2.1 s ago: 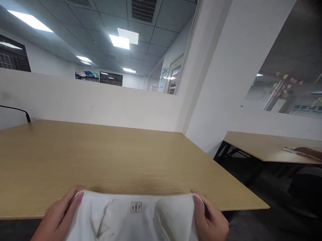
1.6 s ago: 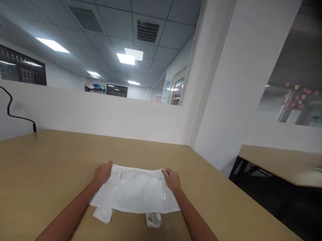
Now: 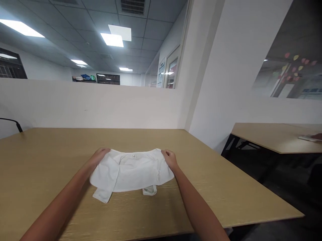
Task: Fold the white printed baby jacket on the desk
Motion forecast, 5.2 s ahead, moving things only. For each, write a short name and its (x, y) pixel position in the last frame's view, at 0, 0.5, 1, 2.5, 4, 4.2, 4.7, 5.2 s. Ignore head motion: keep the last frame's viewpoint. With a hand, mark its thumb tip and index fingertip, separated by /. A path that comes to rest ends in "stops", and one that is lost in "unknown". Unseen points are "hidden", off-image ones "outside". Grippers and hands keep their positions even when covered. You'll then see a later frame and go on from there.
white printed baby jacket: (133, 173) (138, 173) (131, 176) (139, 170) (139, 168) (139, 168) (139, 168) (135, 167)
left hand: (111, 150)/(108, 154) (123, 163)/(126, 159) (119, 168)/(119, 163) (117, 165)/(116, 159) (110, 160)/(112, 155) (113, 161)/(112, 157) (112, 161)/(109, 155) (115, 163)/(113, 157)
right hand: (162, 150)/(167, 156) (162, 149)/(164, 156) (151, 151)/(144, 154) (160, 153)/(164, 159) (165, 155)/(166, 153) (163, 155)/(164, 152) (159, 155)/(160, 151) (144, 180)/(144, 187)

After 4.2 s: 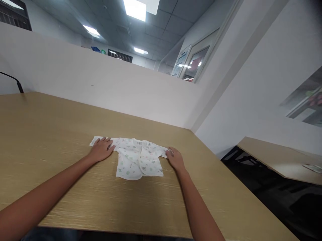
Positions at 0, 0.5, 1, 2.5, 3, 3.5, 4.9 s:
right hand: (167, 151)/(168, 148) (163, 151)/(164, 146) (148, 174)/(145, 180) (149, 186)/(144, 186) (144, 181)/(146, 181) (147, 189)/(150, 190) (145, 145)/(145, 143)

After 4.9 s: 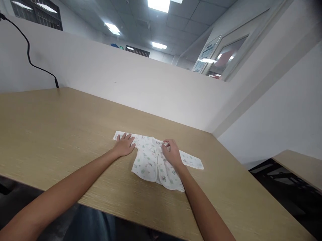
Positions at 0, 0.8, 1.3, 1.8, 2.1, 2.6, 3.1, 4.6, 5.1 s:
left hand: (135, 144)/(134, 139) (132, 140)/(132, 136) (132, 141)/(132, 136) (131, 141)/(131, 136) (131, 140)/(131, 135) (129, 139)/(129, 134) (134, 139)/(134, 134) unknown
right hand: (164, 145)/(164, 143) (164, 154)/(162, 148) (137, 174)/(140, 171) (136, 177)/(135, 175) (148, 181)/(148, 175) (152, 177)/(151, 178) (162, 156)/(158, 152) (161, 185)/(167, 179) (163, 178)/(165, 180)

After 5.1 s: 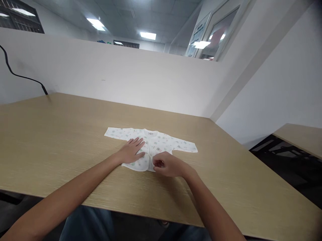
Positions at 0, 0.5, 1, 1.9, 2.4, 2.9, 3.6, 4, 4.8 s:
left hand: (145, 154)/(146, 143) (145, 154)/(146, 143) (145, 154)/(146, 143) (150, 157)/(148, 144) (150, 157)/(148, 144) (150, 157)/(147, 143) (149, 157)/(148, 144) (149, 161)/(150, 146) (150, 161)/(151, 146)
right hand: (158, 169)/(161, 170) (168, 157)/(179, 161) (178, 171)/(182, 173) (150, 149)/(151, 140) stops

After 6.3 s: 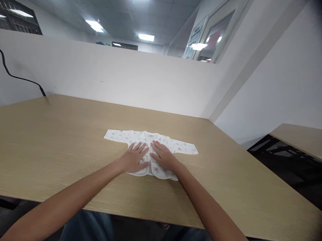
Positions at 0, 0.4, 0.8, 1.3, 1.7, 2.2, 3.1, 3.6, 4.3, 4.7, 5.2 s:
left hand: (150, 164)/(149, 149) (138, 143)/(134, 135) (125, 135)/(120, 131) (130, 138)/(127, 132) (130, 139)/(127, 133) (132, 140)/(130, 134) (148, 158)/(148, 144) unknown
right hand: (152, 154)/(151, 143) (151, 155)/(151, 144) (152, 155)/(151, 144) (151, 153)/(152, 142) (170, 145)/(174, 140) (169, 144)/(168, 141) (152, 150)/(152, 142) (149, 153)/(153, 142) (151, 151)/(154, 141) (166, 146)/(169, 141) (172, 146)/(175, 140)

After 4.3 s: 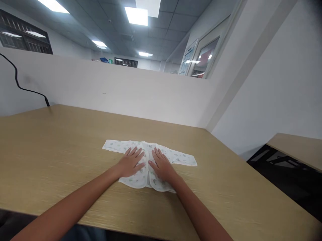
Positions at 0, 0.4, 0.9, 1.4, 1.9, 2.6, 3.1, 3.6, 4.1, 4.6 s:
left hand: (144, 164)/(145, 153) (132, 152)/(131, 145) (124, 147)/(124, 141) (133, 154)/(134, 146) (133, 154)/(134, 146) (133, 153)/(134, 146) (133, 153)/(134, 146) (123, 146)/(120, 141) (126, 148)/(121, 142) (126, 148)/(122, 143)
right hand: (149, 161)/(153, 151) (165, 157)/(168, 151) (170, 156)/(173, 150) (161, 159)/(163, 151) stops

